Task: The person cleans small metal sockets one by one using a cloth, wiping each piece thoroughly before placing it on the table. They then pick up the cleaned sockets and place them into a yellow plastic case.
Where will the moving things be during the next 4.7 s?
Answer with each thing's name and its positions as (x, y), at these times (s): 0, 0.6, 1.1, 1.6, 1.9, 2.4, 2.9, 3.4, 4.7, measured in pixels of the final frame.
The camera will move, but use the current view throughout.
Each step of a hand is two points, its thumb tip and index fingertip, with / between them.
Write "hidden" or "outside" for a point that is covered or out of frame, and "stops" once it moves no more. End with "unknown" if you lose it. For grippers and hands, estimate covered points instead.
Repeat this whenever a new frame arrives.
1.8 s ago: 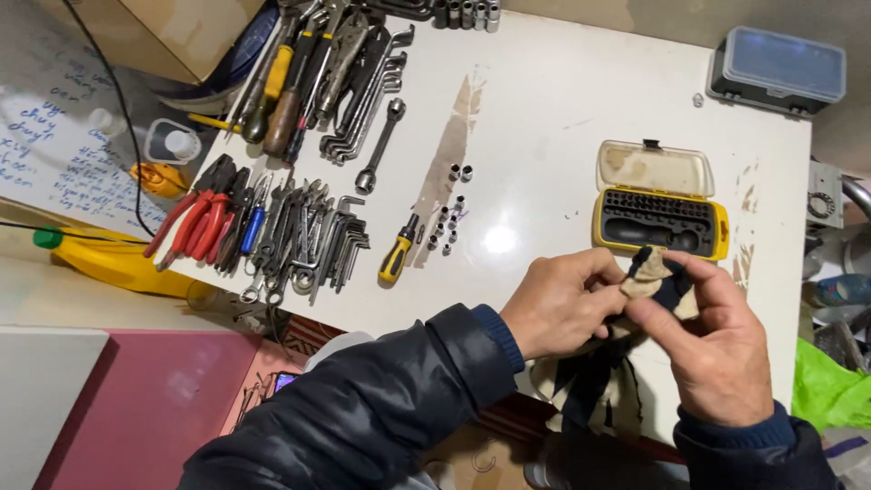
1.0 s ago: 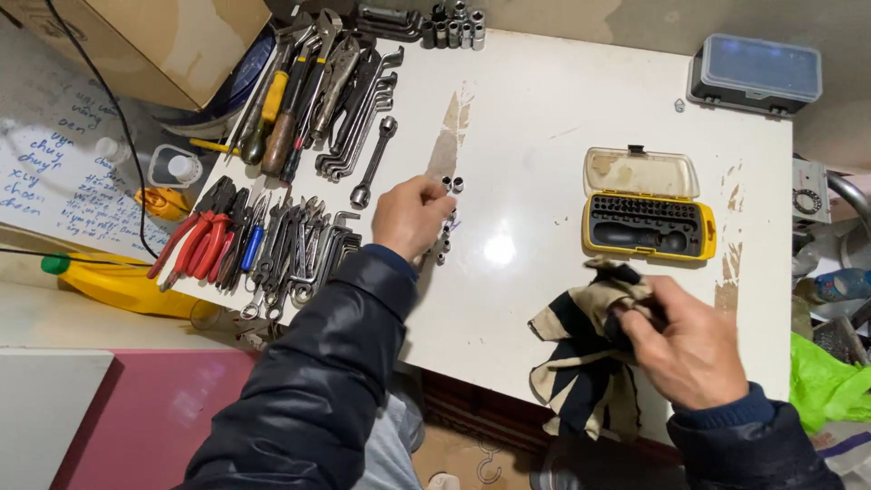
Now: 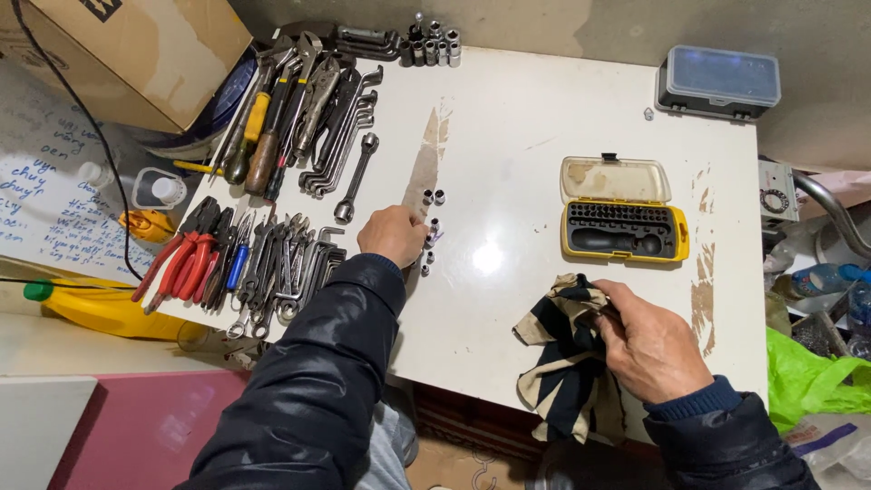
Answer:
yellow plastic case with clear lid: (622, 223) (622, 223) (622, 223) (622, 223) (622, 223) (622, 223) (622, 223) (622, 223) (558, 242)
left hand: (418, 227)/(420, 233) (415, 212)/(424, 218) (433, 202)/(440, 205) (421, 203)/(423, 210) (434, 205)/(427, 210) (437, 207)/(428, 211) (447, 186)/(421, 181) (543, 225)/(527, 225) (497, 249)/(491, 254)
right hand: (603, 323)/(595, 283) (604, 321)/(597, 285) (611, 306)/(608, 274) (606, 320)/(604, 294) (595, 332)/(591, 306) (614, 324)/(614, 309) (609, 324)/(607, 301) (654, 326)/(638, 308) (619, 298)/(628, 254)

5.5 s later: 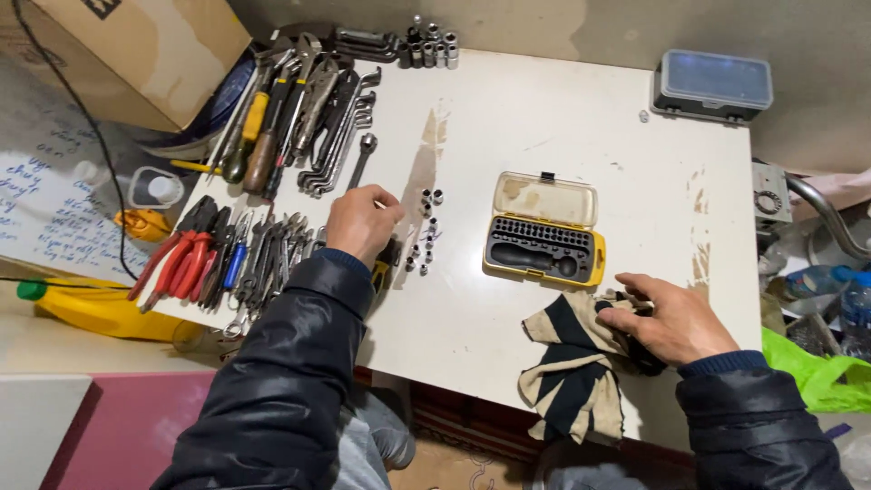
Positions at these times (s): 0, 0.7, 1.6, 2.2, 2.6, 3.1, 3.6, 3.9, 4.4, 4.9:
wide chrome socket: (437, 196) (438, 196) hidden hidden hidden (587, 242) (585, 246) stops
left hand: (396, 210)/(397, 212) (430, 193)/(426, 183) (545, 224)/(540, 214) (586, 261)/(579, 249) (585, 252)/(585, 247) (580, 257)/(579, 247) (560, 271)/(552, 252) (535, 288)/(526, 266) (432, 192)/(416, 182) (424, 193)/(419, 197)
right hand: (602, 314)/(617, 278) (571, 316)/(580, 268) (627, 302)/(638, 263) (633, 310)/(643, 271) (632, 303)/(640, 273) (590, 254)/(591, 241) (584, 250)/(592, 246) (577, 249)/(603, 247) (608, 221)/(624, 228) (605, 225)/(616, 228)

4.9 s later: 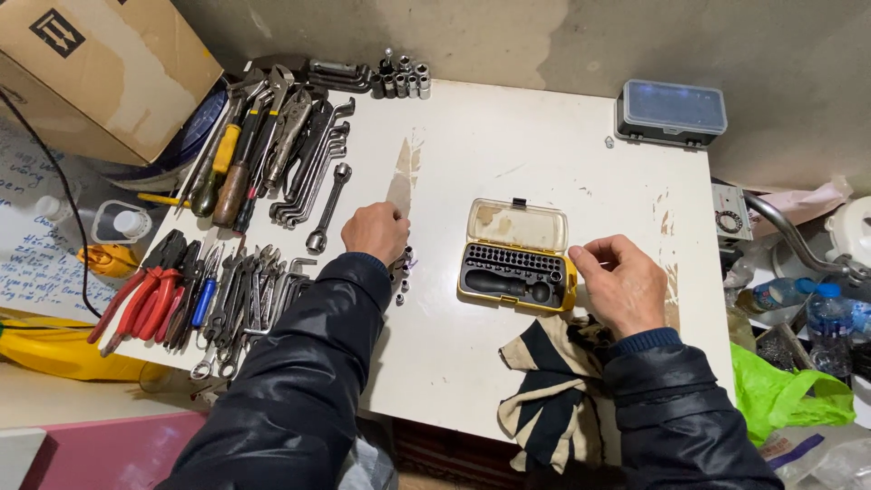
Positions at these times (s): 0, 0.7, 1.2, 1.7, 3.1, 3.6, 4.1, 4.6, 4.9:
small metal socket: hidden (473, 216) (527, 252) (586, 262) (543, 269) (544, 269) (542, 269) hidden hidden
left hand: (400, 221)/(395, 226) (472, 211)/(462, 217) (532, 258)/(520, 264) (485, 287)/(468, 269) (478, 295)/(466, 290) stops
right hand: (576, 251)/(587, 253) (537, 254)/(547, 243) (521, 271)/(524, 238) (584, 268)/(583, 245) (538, 277)/(545, 267) (535, 277)/(547, 268) (543, 276)/(546, 265) (536, 273)/(542, 266) (541, 271)/(557, 261)

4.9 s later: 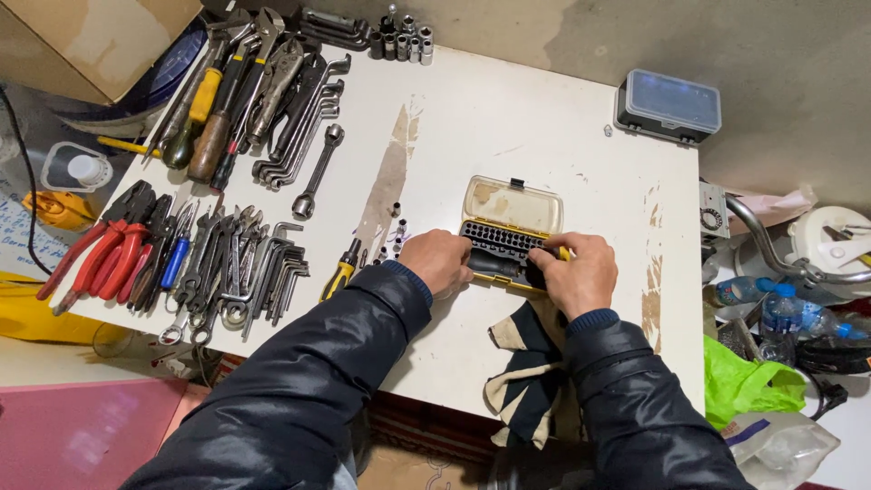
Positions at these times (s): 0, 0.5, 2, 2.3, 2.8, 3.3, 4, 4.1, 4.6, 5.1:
small metal socket: hidden hidden (385, 202) hidden hidden hidden (383, 252) (383, 252) (383, 252) (458, 255)
left hand: (470, 274)/(458, 268) (470, 276)/(458, 271) (391, 212)/(385, 197) (384, 210)/(390, 210) (377, 204)/(382, 212) (405, 218)/(392, 224) (376, 267)/(375, 254) (373, 271)/(371, 259) (373, 264)/(364, 260) (446, 261)/(454, 248)
right hand: (535, 254)/(551, 245) (537, 255)/(575, 244) (575, 243)/(593, 238) (575, 251)/(592, 246) (576, 255)/(591, 250) (576, 257)/(590, 251) (575, 260)/(589, 254) (575, 261)/(590, 254) (576, 262)/(589, 256) (512, 275)/(492, 281)

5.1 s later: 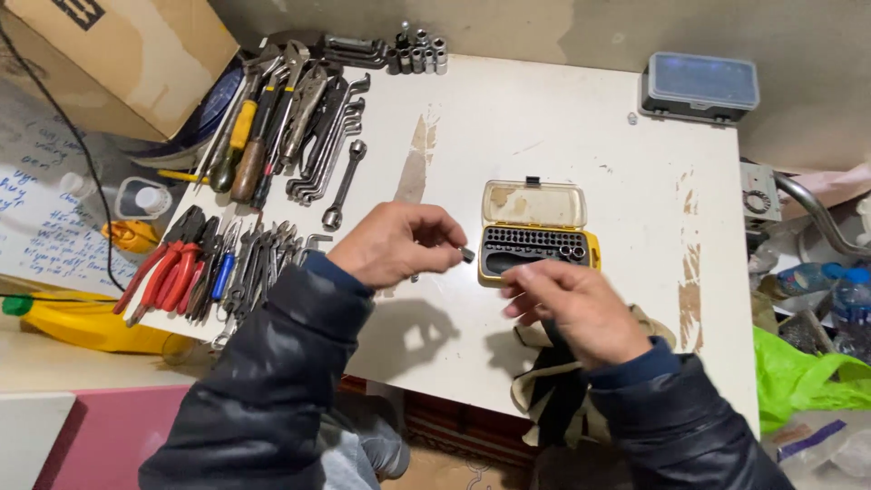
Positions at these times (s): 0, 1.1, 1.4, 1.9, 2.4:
small metal socket: (467, 255) (510, 277) stops
left hand: (456, 261)/(463, 248) (499, 285)/(504, 268) (503, 288)/(508, 270) stops

